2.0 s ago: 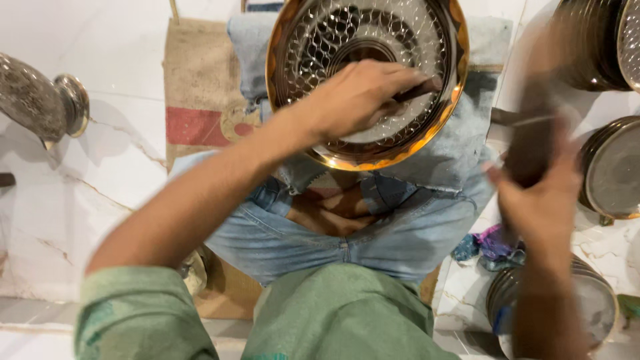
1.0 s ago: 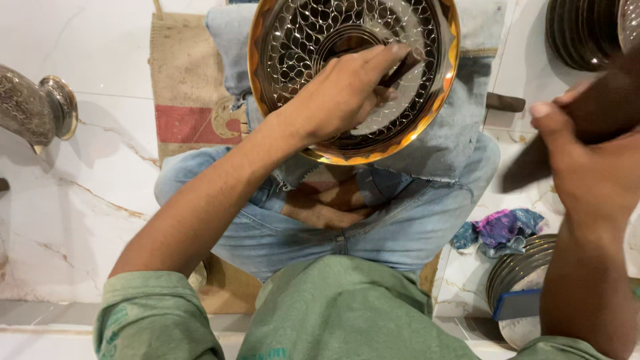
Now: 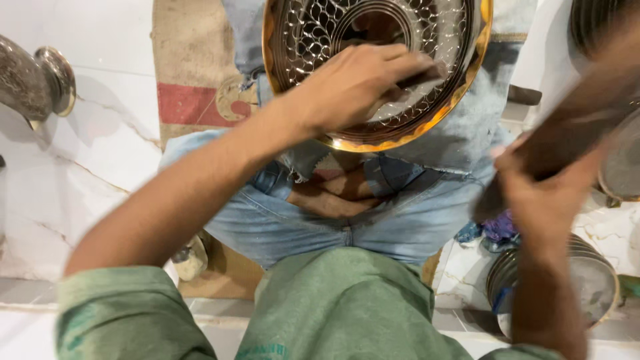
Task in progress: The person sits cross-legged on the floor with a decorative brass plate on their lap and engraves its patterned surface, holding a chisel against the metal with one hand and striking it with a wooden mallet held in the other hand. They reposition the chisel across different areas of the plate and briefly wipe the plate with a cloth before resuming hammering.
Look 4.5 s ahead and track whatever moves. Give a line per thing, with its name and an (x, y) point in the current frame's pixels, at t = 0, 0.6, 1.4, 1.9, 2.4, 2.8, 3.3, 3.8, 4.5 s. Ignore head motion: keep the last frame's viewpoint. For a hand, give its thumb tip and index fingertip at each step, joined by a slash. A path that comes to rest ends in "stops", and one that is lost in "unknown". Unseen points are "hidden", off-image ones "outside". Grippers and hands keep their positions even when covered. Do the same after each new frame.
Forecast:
metal engraving chisel: (418, 77) (343, 76) (419, 74) (430, 122) (404, 77) (353, 82) (304, 73) (257, 67) (368, 36)
long wooden mallet stick: (570, 130) (468, 70) (568, 102) (480, 186) (529, 114) (483, 84) (474, 173) (445, 138) (439, 142)
dark engraved plate with gold rim: (376, 38) (376, 38) (376, 38) (376, 38) (376, 38) (376, 38) (376, 38) (374, 55) (374, 46)
left hand: (393, 93)/(434, 64) (365, 85)/(350, 69) (403, 91)/(434, 59) (403, 130)/(445, 120) (394, 93)/(415, 55) (372, 88)/(366, 64) (325, 66)/(309, 55) (284, 65)/(268, 50) (392, 57)/(386, 1)
right hand: (487, 155)/(547, 106) (508, 108)/(483, 31) (509, 134)/(587, 75) (434, 201)/(484, 180) (509, 140)/(561, 74) (507, 112)/(493, 30) (436, 177)/(474, 155) (405, 147)/(476, 93) (401, 157)/(464, 108)

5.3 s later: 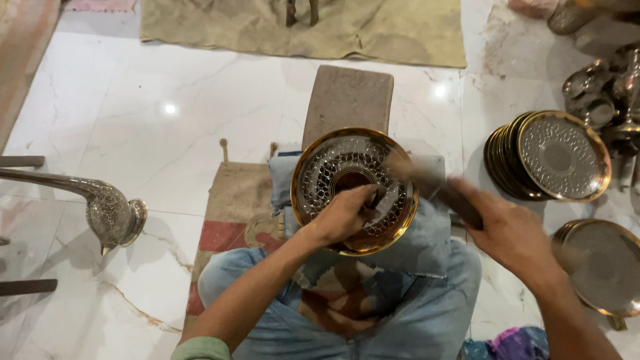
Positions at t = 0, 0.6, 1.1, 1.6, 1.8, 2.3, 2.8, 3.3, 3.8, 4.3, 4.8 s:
metal engraving chisel: (374, 199) (399, 226) (393, 222) (355, 206) (346, 211) (381, 201) (401, 207) (417, 233) (413, 243) (388, 214) (344, 215)
long wooden mallet stick: (462, 205) (466, 277) (471, 260) (433, 190) (420, 184) (470, 256) (495, 227) (513, 282) (467, 305) (473, 247) (412, 179)
left hand: (375, 215)/(383, 191) (385, 240)/(413, 225) (382, 235)/(404, 220) (355, 221)/(359, 202) (357, 219)/(348, 209) (390, 222)/(389, 188) (397, 222)/(409, 201) (403, 242)/(421, 235) (390, 252)/(406, 244) (382, 231)/(393, 211) (352, 225)/(341, 216)
right hand: (456, 220)/(465, 169) (444, 289)/(476, 260) (449, 282)/(472, 243) (443, 212)/(424, 164) (442, 207)/(404, 160) (440, 271)/(474, 236) (479, 255)/(504, 206) (465, 299)/(513, 270) (437, 316)/(484, 296) (459, 269)/(470, 218) (431, 204)/(391, 154)

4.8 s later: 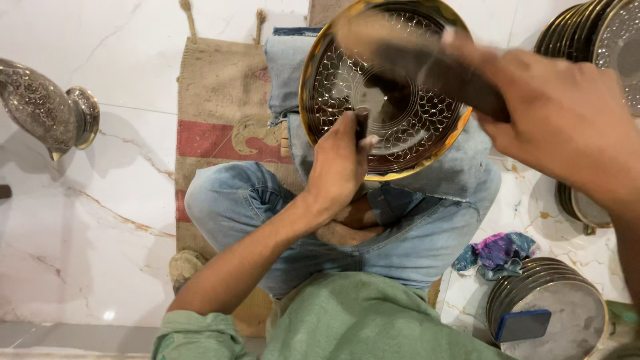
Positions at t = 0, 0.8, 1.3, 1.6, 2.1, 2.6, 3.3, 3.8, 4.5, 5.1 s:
metal engraving chisel: (361, 125) (335, 92) (368, 115) (380, 116) (418, 150) (390, 114) (344, 131) (399, 131) (401, 130) (359, 120)
long wooden mallet stick: (470, 85) (473, 126) (562, 81) (505, 94) (494, 196) (543, 145) (449, 96) (529, 133) (524, 180) (476, 80)
left hand: (369, 138)/(357, 126) (363, 102)/(350, 90) (378, 132)/(372, 100) (373, 140)/(387, 103) (402, 160)/(430, 144) (384, 136)/(396, 98) (363, 136)/(351, 123) (383, 146)/(410, 122) (380, 143)/(409, 116) (357, 141)/(363, 108)
right hand: (486, 122)/(450, 43) (441, 153)/(497, 105) (493, 120)/(599, 51) (481, 130)/(498, 59) (451, 208)/(489, 184) (488, 167)/(567, 131) (486, 110)/(433, 57) (477, 164)/(519, 119) (490, 183)/(560, 166) (475, 112)/(490, 42)

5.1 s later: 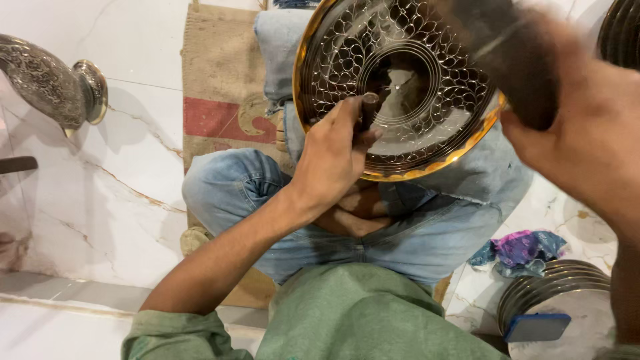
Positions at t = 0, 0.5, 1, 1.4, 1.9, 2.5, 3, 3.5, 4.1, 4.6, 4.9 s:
metal engraving chisel: (367, 112) (404, 123) (398, 121) (414, 122) (376, 115) (362, 124) (383, 117) (426, 133) (378, 121) (369, 126) (361, 115)
long wooden mallet stick: (515, 70) (525, 137) (500, 161) (554, 156) (512, 88) (533, 72) (552, 91) (496, 194) (543, 89) (533, 82) (518, 149)
left hand: (364, 135)/(373, 99) (390, 145)/(410, 111) (396, 146)/(410, 112) (402, 142)/(426, 104) (374, 137)/(382, 102) (380, 136)/(367, 110) (387, 137)/(392, 104) (422, 145)/(442, 117) (383, 139)/(383, 103) (389, 138)/(376, 116) (375, 122)/(365, 96)
right hand: (508, 110)/(539, 22) (495, 173)/(540, 123) (494, 186)/(518, 137) (505, 183)/(592, 135) (516, 132)/(508, 51) (503, 103)/(520, 48) (541, 158)/(514, 81) (474, 217)/(523, 173) (522, 143)/(542, 71) (509, 123)/(504, 86) (516, 179)/(526, 115)

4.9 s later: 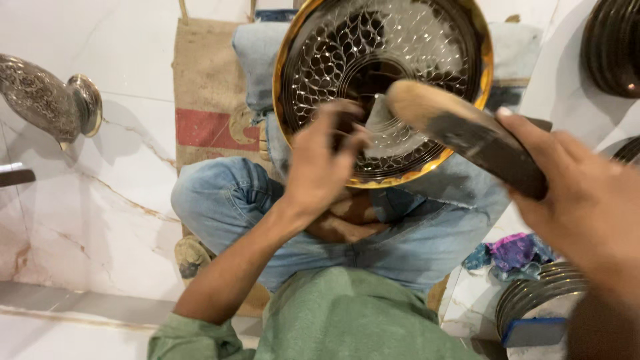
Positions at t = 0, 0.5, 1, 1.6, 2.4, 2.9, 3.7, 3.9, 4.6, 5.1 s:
metal engraving chisel: (345, 124) (229, 161) (301, 126) (306, 129) (308, 141) (368, 123) (352, 116) (340, 121) (308, 164) (315, 168)
long wooden mallet stick: (500, 155) (491, 121) (530, 107) (442, 101) (430, 111) (495, 141) (547, 97) (464, 96) (480, 149) (492, 123)
left hand: (359, 131)/(348, 106) (260, 160)/(232, 146) (323, 132)/(298, 110) (324, 135)/(310, 120) (329, 140)/(315, 131) (367, 141)/(376, 112) (357, 135)/(354, 98) (350, 135)/(345, 109) (327, 154)/(304, 146) (334, 150)/(316, 152)
right hand: (500, 184)/(506, 121) (448, 152)/(514, 106) (456, 155)/(526, 98) (452, 117)/(384, 34) (420, 139)/(358, 47) (497, 172)/(494, 105) (479, 136)/(560, 59) (470, 122)/(461, 54) (407, 128)/(312, 96) (406, 134)/(318, 92)

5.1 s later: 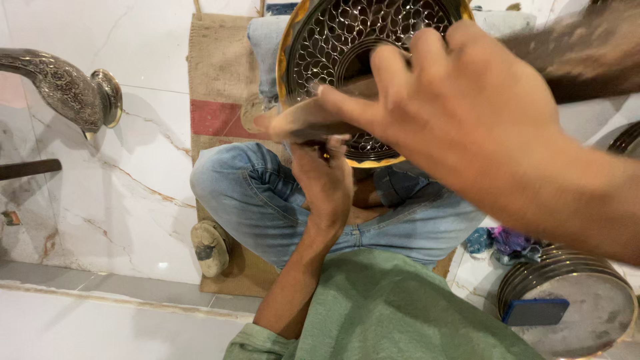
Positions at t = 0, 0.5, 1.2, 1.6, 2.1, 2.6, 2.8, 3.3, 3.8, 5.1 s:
metal engraving chisel: (322, 150) (331, 132) (388, 115) (303, 89) (318, 105) (315, 103) (322, 106) (333, 98) (347, 103) (417, 143)
long wooden mallet stick: (470, 85) (445, 77) (480, 144) (470, 193) (454, 161) (454, 161) (454, 161) (442, 179) (468, 112) (475, 201)
left hand: (339, 132)/(322, 135) (348, 124)/(338, 117) (383, 140)/(398, 115) (334, 95)/(328, 83) (340, 97)/(331, 88) (338, 93)/(330, 83) (344, 99)/(335, 90) (358, 99)/(347, 87) (367, 108)/(351, 84) (394, 152)/(430, 141)
right hand: (404, 110)/(324, 72) (436, 90)/(364, 22) (479, 159)/(512, 112) (435, 205)/(486, 179) (382, 161)/(398, 127) (384, 125)/(386, 107) (381, 139)/(407, 101) (410, 192)/(463, 162) (439, 147)/(494, 69) (441, 209)/(487, 184)

